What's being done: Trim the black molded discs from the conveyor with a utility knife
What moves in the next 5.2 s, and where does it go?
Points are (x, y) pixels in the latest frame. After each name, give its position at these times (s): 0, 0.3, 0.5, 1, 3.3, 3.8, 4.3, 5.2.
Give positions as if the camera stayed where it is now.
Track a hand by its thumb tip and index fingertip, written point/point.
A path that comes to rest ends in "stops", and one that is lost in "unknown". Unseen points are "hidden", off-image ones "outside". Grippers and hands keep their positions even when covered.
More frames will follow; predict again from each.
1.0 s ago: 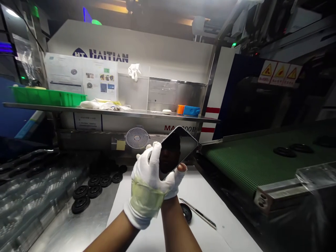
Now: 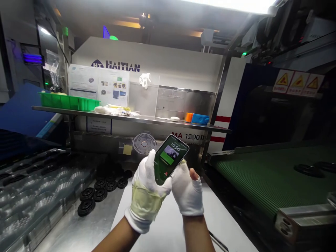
black smartphone: (170, 159) (167, 156) (167, 162) (165, 166) (154, 119) (148, 119) stops
metal utility knife: (217, 241) (217, 241) (217, 241) (217, 241) (217, 241) (201, 217) (175, 222) outside
black molded disc: (191, 229) (191, 229) (191, 229) (191, 229) (191, 229) (191, 229) (180, 235) outside
left hand: (166, 175)/(153, 152) (165, 173)/(151, 150) (170, 177)/(154, 153) (169, 188)/(153, 160) (158, 116)/(148, 106) unknown
right hand: (193, 165)/(179, 151) (184, 165)/(185, 149) (170, 165)/(171, 157) (163, 181)/(165, 161) unknown

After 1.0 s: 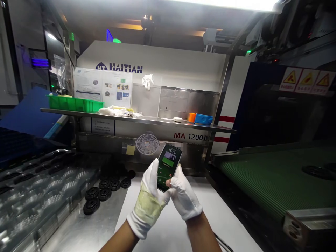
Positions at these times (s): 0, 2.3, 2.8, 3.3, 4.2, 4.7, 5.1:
black smartphone: (168, 167) (157, 120) (151, 119) stops
metal utility knife: (223, 243) (223, 243) (205, 218) (179, 222) outside outside outside
black molded disc: (195, 230) (195, 230) (195, 230) (184, 236) outside outside outside
left hand: (172, 189)/(157, 160) (161, 117)/(151, 107) unknown

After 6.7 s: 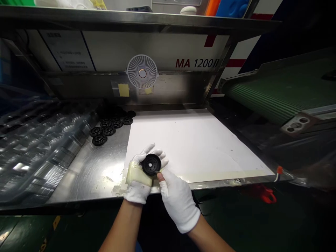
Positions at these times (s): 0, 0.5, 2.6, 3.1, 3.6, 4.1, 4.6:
metal utility knife: (160, 174) (162, 173) hidden hidden (185, 182) (208, 168) (176, 165)
black molded disc: (151, 165) (152, 165) (150, 165) (153, 160) (163, 162) (158, 162) (159, 164)
left hand: (149, 153)/(152, 145) (150, 153)/(153, 145) (129, 150)/(133, 148) (151, 146)/(152, 142) (157, 153)/(157, 147) (151, 148)/(155, 147) (162, 160)/(160, 154)

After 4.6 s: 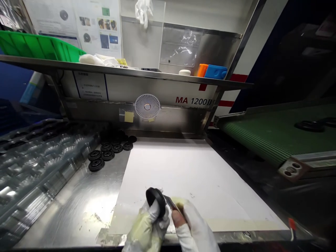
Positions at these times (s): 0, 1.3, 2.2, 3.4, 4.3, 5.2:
metal utility knife: (174, 206) (166, 227) (180, 206) (186, 246) (194, 239) (194, 241)
black molded disc: (156, 202) (153, 205) (158, 214) (156, 210) (155, 215) (155, 218)
left hand: (159, 197)/(158, 189) (158, 205)/(156, 204) (170, 210)/(163, 197) (144, 194)/(145, 190) (144, 201)/(147, 193) (144, 201)/(147, 196)
right hand: (175, 211)/(174, 196) (176, 231)/(164, 216) (172, 208)/(173, 212) (179, 213)/(168, 202) (162, 220)/(164, 220) (162, 221)/(163, 221)

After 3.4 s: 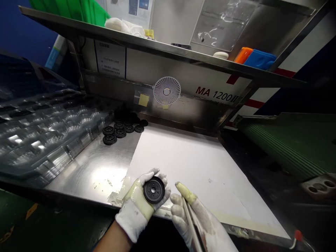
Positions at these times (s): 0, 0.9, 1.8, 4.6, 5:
metal utility knife: (193, 225) (201, 222) (200, 224) outside (333, 135)
black molded disc: (154, 190) (153, 194) (152, 196) (129, 133) (129, 133)
black molded disc: outside outside outside outside (333, 150)
right hand: (191, 197)/(178, 185) (171, 199)/(171, 199) (171, 200)/(171, 200) outside (321, 139)/(313, 141)

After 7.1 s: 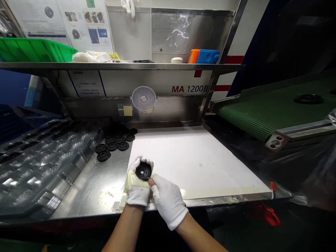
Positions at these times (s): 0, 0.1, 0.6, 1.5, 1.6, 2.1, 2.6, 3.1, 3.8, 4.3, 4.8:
metal utility knife: (151, 181) (150, 181) (151, 180) (155, 175) (154, 174) (155, 173) (152, 178) (153, 176) (156, 173) (157, 174) (164, 170)
left hand: (142, 161)/(140, 157) (141, 161)/(141, 157) (141, 159)/(140, 157) (142, 156)/(142, 155) (141, 155)/(142, 155) (139, 155)/(140, 154) (143, 159)/(145, 153) (144, 159)/(145, 151) (145, 158)/(146, 154) (144, 160)/(147, 157) (141, 161)/(142, 157)
right hand: (152, 180)/(153, 185) (151, 180)/(152, 184) (152, 181)/(152, 184) (156, 177)/(157, 181) (156, 177)/(157, 182) (155, 175)/(157, 181) (154, 178)/(153, 180) (155, 177)/(154, 180) (157, 176)/(157, 180) (157, 177)/(156, 181) (162, 170)/(163, 181)

